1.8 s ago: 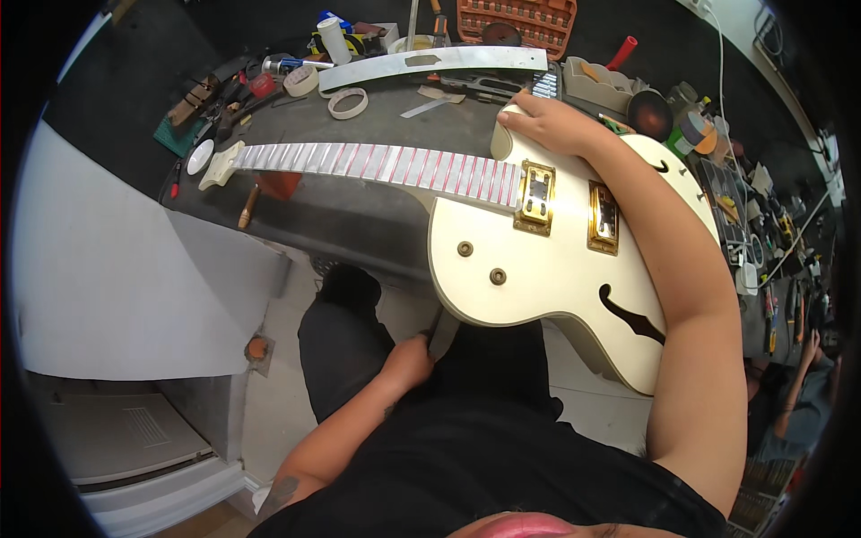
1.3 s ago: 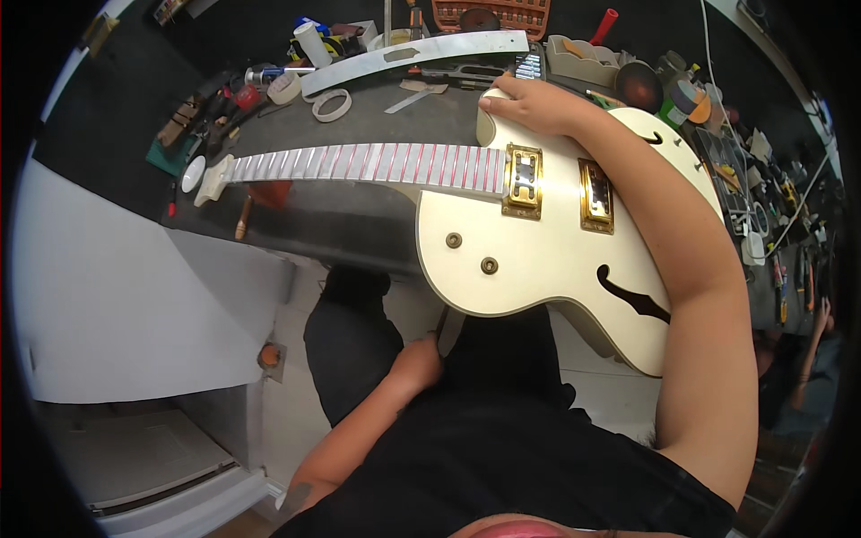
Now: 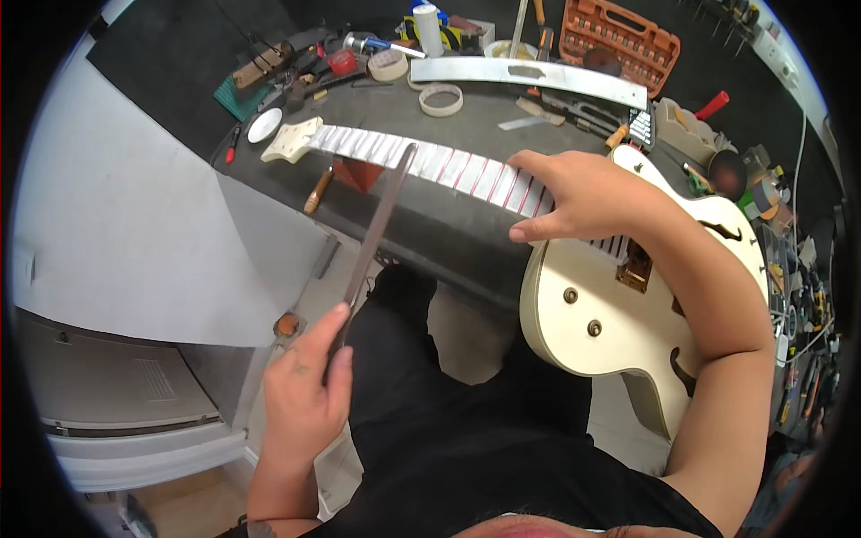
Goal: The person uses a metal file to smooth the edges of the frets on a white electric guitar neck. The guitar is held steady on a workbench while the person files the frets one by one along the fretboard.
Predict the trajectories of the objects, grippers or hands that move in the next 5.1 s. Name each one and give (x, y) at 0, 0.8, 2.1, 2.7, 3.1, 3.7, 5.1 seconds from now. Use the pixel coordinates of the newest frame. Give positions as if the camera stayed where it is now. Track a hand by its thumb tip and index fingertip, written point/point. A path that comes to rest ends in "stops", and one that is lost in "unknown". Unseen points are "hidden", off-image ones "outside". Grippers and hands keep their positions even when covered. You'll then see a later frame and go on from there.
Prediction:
long metal file: (378, 231) (441, 157) (422, 186) (392, 237) (436, 154) (425, 181) (440, 148)
left hand: (336, 354)/(333, 306) (396, 229)/(414, 186) (374, 280)/(393, 233) (360, 318)/(377, 269) (387, 236)/(398, 193) (379, 263)/(391, 220) (399, 218)/(406, 183)

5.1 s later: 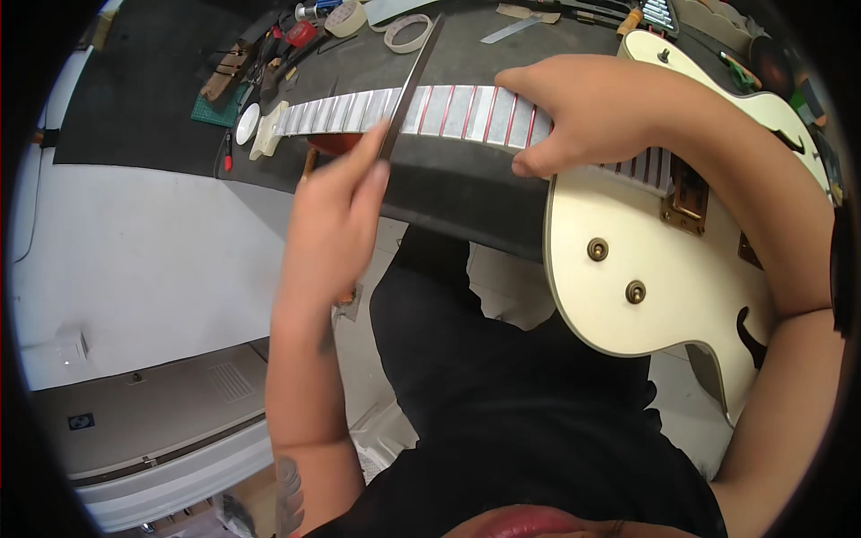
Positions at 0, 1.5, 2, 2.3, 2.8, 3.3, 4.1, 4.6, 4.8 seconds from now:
long metal file: (410, 87) (391, 185) (386, 209) (418, 77) (413, 75) (407, 91) (395, 148) (411, 114) (391, 183)
left hand: (382, 180)/(384, 137) (367, 291)/(364, 239) (362, 316)/(359, 263) (382, 165)/(382, 124) (381, 162)/(383, 117) (373, 180)/(382, 126) (374, 256)/(377, 198) (379, 217)/(384, 163) (370, 292)/(366, 239)

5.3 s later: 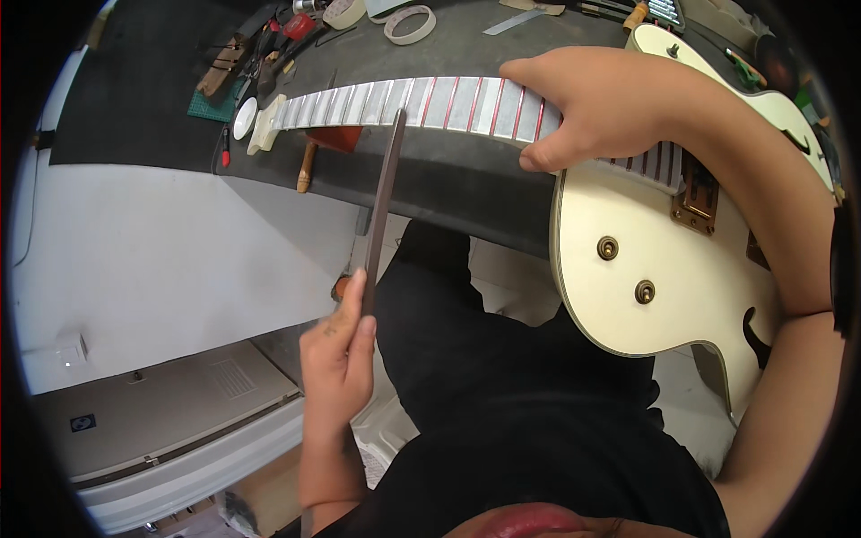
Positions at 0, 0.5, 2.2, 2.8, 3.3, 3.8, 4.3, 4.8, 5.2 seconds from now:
long metal file: (383, 199) (383, 197) (391, 160) (388, 172) (376, 236) (382, 206) (404, 84) (398, 123) (386, 209)
left hand: (366, 302)/(361, 250) (364, 302)/(359, 251) (364, 291)/(363, 237) (364, 281)/(363, 225) (356, 338)/(349, 290) (364, 319)/(357, 267) (377, 161)/(388, 118) (372, 213)/(372, 155) (362, 301)/(362, 253)

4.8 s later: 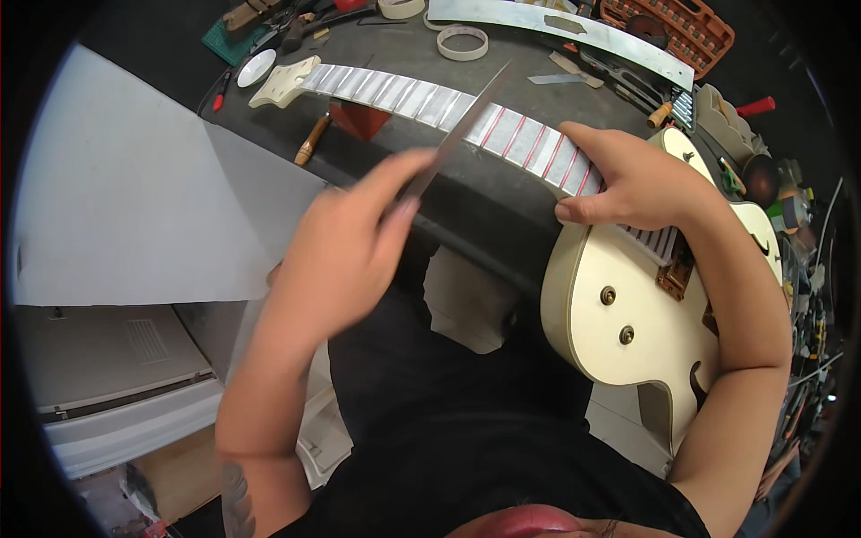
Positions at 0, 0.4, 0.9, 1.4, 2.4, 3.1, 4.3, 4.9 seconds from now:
long metal file: (457, 134) (415, 210) (420, 206) (433, 183) (484, 88) (448, 163) (422, 192) (418, 197)
left hand: (399, 210)/(421, 154) (362, 295)/(378, 246) (369, 288)/(386, 239) (379, 269)/(398, 214) (438, 152)/(452, 120) (389, 250)/(407, 199) (361, 290)/(381, 238) (361, 302)/(381, 244)

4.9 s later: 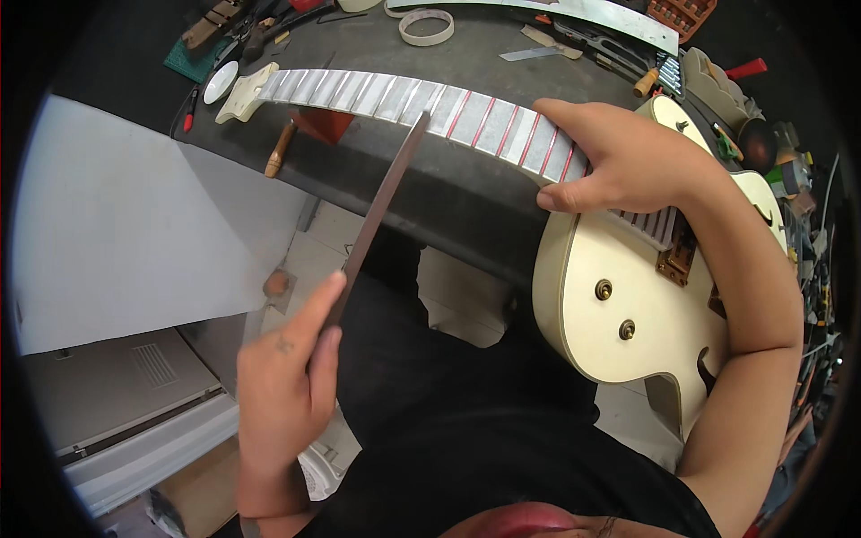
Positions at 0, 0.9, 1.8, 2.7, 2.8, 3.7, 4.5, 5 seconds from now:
long metal file: (382, 202) (453, 60) (449, 68) (380, 211) (405, 154) (403, 172) (338, 312) (292, 265)
left hand: (336, 319)/(347, 258) (406, 142)/(415, 102) (406, 158)/(412, 111) (342, 319)/(348, 261) (359, 258)/(370, 197) (354, 277)/(369, 219) (361, 367)/(343, 325) (341, 352)/(315, 321)
right hand: (550, 198)/(541, 125) (546, 198)/(537, 120) (550, 199)/(540, 125) (547, 201)/(539, 125) (548, 198)/(540, 124) (556, 198)/(545, 120) (620, 92)/(605, 30) (585, 6)/outside

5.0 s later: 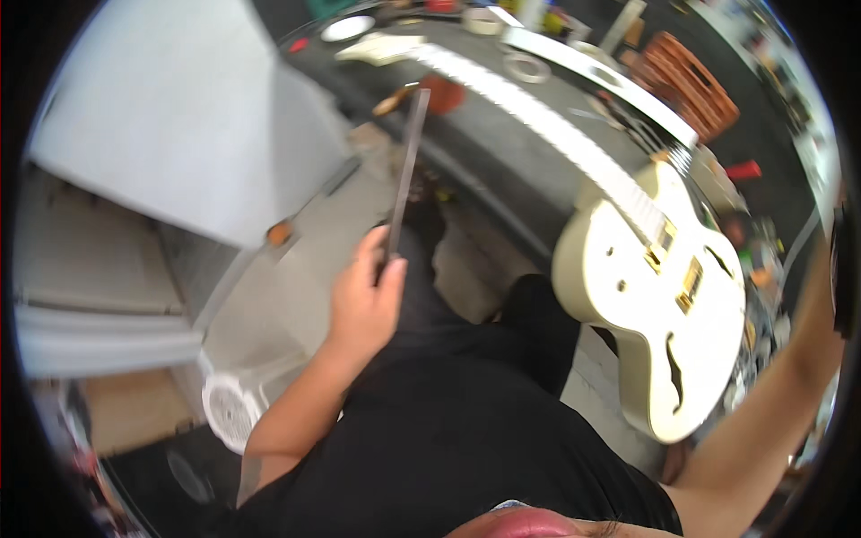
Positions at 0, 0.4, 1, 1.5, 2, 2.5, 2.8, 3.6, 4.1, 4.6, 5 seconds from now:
long metal file: (406, 172) (498, 154) (520, 152) (503, 169) (502, 163) (520, 142) (558, 114) (459, 284) (469, 275) (480, 266) (451, 185)
left hand: (406, 259)/(396, 225) (434, 229)/(457, 187) (463, 209)/(487, 172) (456, 218)/(478, 182) (445, 217)/(470, 182) (464, 193)/(486, 161) (511, 147)/(522, 124) (416, 302)/(431, 290) (469, 281)/(481, 270) (438, 292)/(451, 278) (378, 278)/(408, 229)
right hand: (668, 106)/(677, 81) (596, 191)/(610, 130) (592, 199)/(601, 159) (593, 197)/(602, 160) (594, 193)/(607, 170) (594, 197)/(605, 165) (592, 195)/(603, 163) (598, 204)/(605, 159) (603, 216)/(607, 163) (597, 201)/(607, 159) (591, 195)/(600, 159)

